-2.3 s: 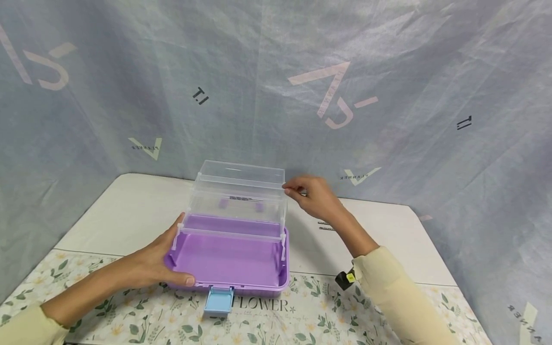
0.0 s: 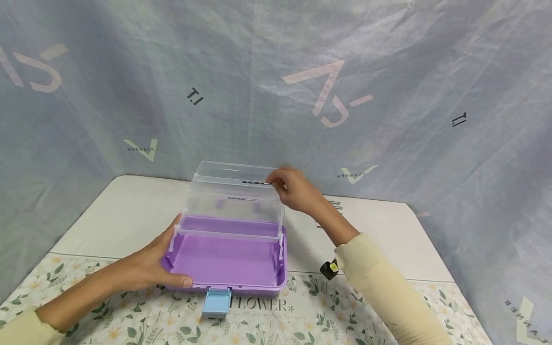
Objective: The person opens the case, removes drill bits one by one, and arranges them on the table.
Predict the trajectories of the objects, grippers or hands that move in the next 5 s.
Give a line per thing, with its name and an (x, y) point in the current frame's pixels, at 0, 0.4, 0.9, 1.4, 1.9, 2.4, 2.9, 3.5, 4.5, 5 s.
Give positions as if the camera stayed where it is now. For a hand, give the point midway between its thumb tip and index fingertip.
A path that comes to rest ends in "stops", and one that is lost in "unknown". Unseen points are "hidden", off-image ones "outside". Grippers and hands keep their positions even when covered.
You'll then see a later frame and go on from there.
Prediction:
black twist drill bit: (257, 183) (275, 182) (294, 186) (309, 197) (324, 223) (330, 231) stops
right hand: (271, 184) (290, 183) (308, 188) (322, 200) (335, 224) (344, 234) (344, 236) (342, 233) (307, 199) (282, 189)

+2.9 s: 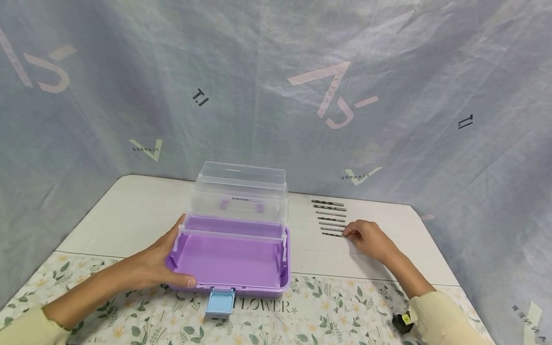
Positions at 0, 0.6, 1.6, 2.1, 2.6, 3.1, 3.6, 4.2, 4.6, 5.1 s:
short black twist drill bit: (244, 199) (244, 199) (244, 199) (244, 199) (244, 199) (244, 199) (244, 199) (246, 199) (247, 197) (258, 185)
right hand: (348, 238) (346, 235) (311, 200) (286, 190) (265, 193) (256, 195) (254, 194) (255, 195) (257, 195) (266, 187)

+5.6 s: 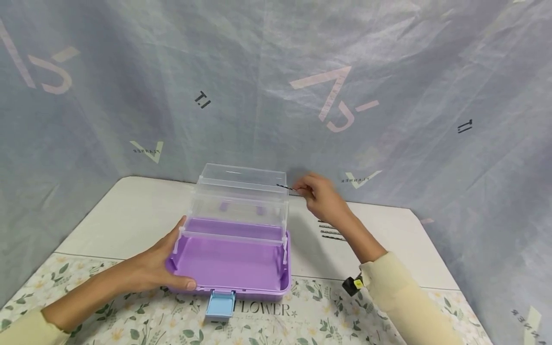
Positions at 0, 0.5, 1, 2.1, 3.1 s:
short black twist drill bit: (289, 188) (316, 205) (329, 228) (337, 243) (337, 244)
right hand: (297, 191) (324, 208) (337, 230) (343, 246) (349, 237)

